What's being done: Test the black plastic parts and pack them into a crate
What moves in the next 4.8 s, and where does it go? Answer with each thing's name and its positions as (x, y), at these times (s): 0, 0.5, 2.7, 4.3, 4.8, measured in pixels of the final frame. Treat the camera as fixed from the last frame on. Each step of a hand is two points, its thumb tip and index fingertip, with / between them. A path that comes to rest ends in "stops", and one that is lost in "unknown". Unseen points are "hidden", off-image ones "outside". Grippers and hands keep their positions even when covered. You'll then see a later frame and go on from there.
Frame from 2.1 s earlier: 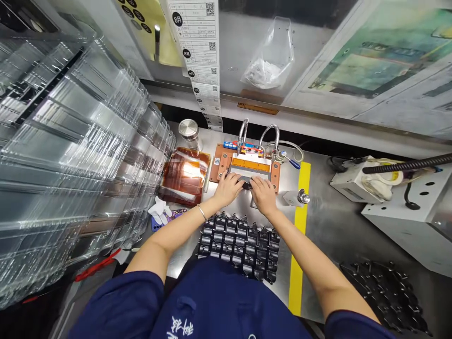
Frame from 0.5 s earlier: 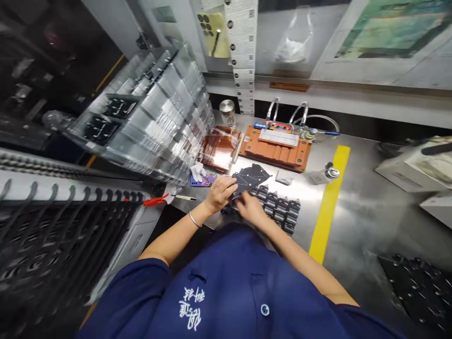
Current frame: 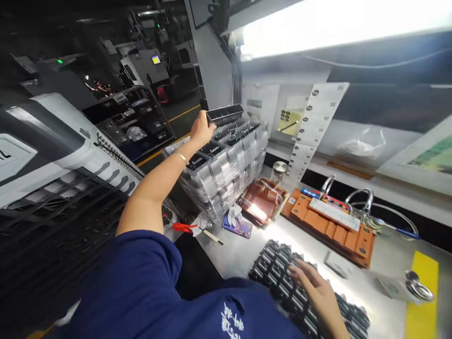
black plastic part: (224, 115) (203, 161) hidden hidden hidden
clear plastic tray of black parts: (215, 143) (215, 143) outside outside hidden
left hand: (213, 131)/(209, 119) (205, 147)/(205, 150) unknown
right hand: (295, 267)/(292, 261) (226, 200)/(229, 196) outside outside outside

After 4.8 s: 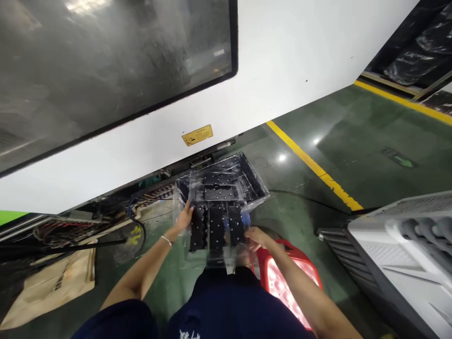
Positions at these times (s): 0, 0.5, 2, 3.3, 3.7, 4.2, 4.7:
clear plastic tray of black parts: (215, 221) (213, 196) hidden hidden hidden hidden hidden
left hand: (192, 208)/(189, 201) (216, 169)/(217, 166) unknown
right hand: (244, 234)/(243, 236) (209, 212)/(208, 213) outside unknown

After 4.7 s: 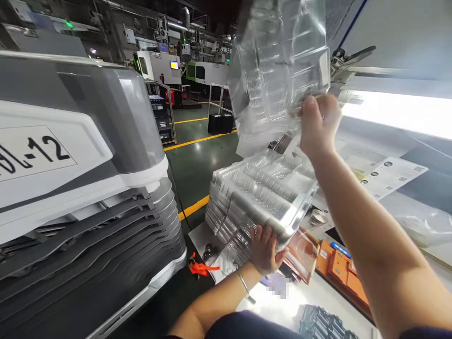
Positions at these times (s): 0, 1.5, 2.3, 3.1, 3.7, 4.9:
clear plastic tray: (279, 66) (287, 184) stops
amber film strip: hidden hidden (307, 251) (336, 272) (356, 283) outside
right hand: (302, 104)/(300, 115) (306, 272)/(301, 272) (311, 278)/(303, 271) (340, 284)/(332, 281) (366, 294)/(362, 297) outside

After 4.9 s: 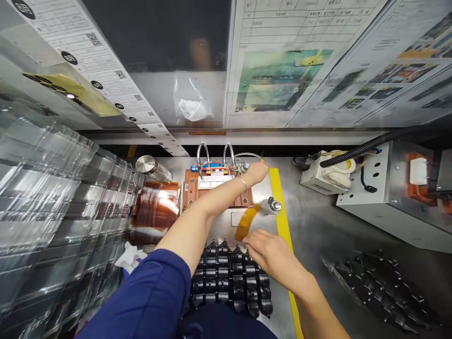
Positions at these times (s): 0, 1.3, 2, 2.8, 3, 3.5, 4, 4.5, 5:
black plastic part: hidden hidden hidden hidden hidden (254, 269) (261, 277) (212, 208) (217, 186)
amber film strip: (246, 222) (216, 189) (216, 185) (216, 185) (216, 185) (215, 185) (215, 185) (215, 185) hidden
left hand: (259, 169)/(263, 169) (200, 191)/(197, 194) (198, 186)/(194, 190) (198, 187)/(194, 189) (198, 187)/(195, 189) (192, 188)/(191, 191) (159, 225)/(152, 215) (199, 223)/(199, 212) (208, 195)/(212, 190)
right hand: (248, 242)/(244, 246) (235, 196)/(237, 197) (234, 190)/(235, 191) (235, 190)/(235, 192) (236, 190)/(235, 192) (245, 200)/(248, 206) (255, 288)/(259, 282) (226, 221)/(222, 213) (252, 181)/(254, 173)

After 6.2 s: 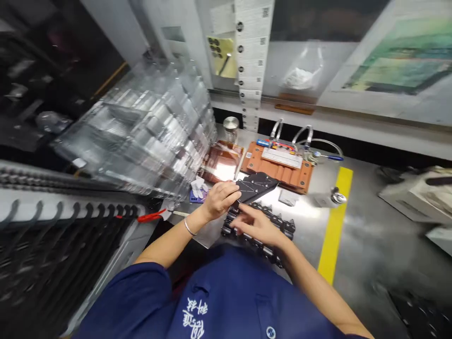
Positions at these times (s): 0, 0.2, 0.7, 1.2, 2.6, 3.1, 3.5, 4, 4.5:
black plastic part: (253, 187) (146, 142) (102, 146) (102, 146) hidden hidden hidden hidden hidden
amber film strip: hidden hidden hidden (218, 165) outside outside outside outside (323, 233)
left hand: (231, 197)/(242, 193) (139, 175)/(104, 160) (156, 173)/(151, 164) (207, 168)/(202, 170) (330, 313)/(322, 302) outside unknown
right hand: (237, 223)/(231, 213) (233, 190)/(233, 182) (219, 181)/(220, 179) (223, 180)/(225, 184) outside outside outside outside (333, 253)/(326, 246)

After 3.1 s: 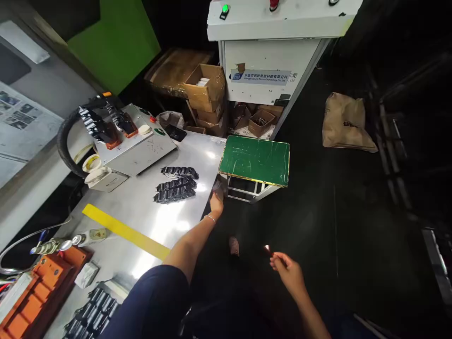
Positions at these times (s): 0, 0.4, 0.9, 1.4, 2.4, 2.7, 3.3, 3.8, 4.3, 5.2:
black plastic part: hidden hidden hidden (126, 289) (126, 289) (126, 289) (126, 289) (126, 289) (126, 289) (67, 278)
blue-handled valve lever: (42, 236) (42, 236) (42, 236) (50, 233) (52, 241) stops
amber film strip: (268, 250) (254, 247) (146, 252) outside (6, 307) (21, 296) (11, 302) stops
right hand: (273, 256)/(270, 256) (259, 251)/(259, 252) (150, 272)/(166, 258) outside (35, 280)/(48, 273) (44, 275)/(53, 271) (47, 272)/(52, 270) (47, 272)/(51, 271) (63, 284)/(85, 268) (39, 300)/(39, 297)

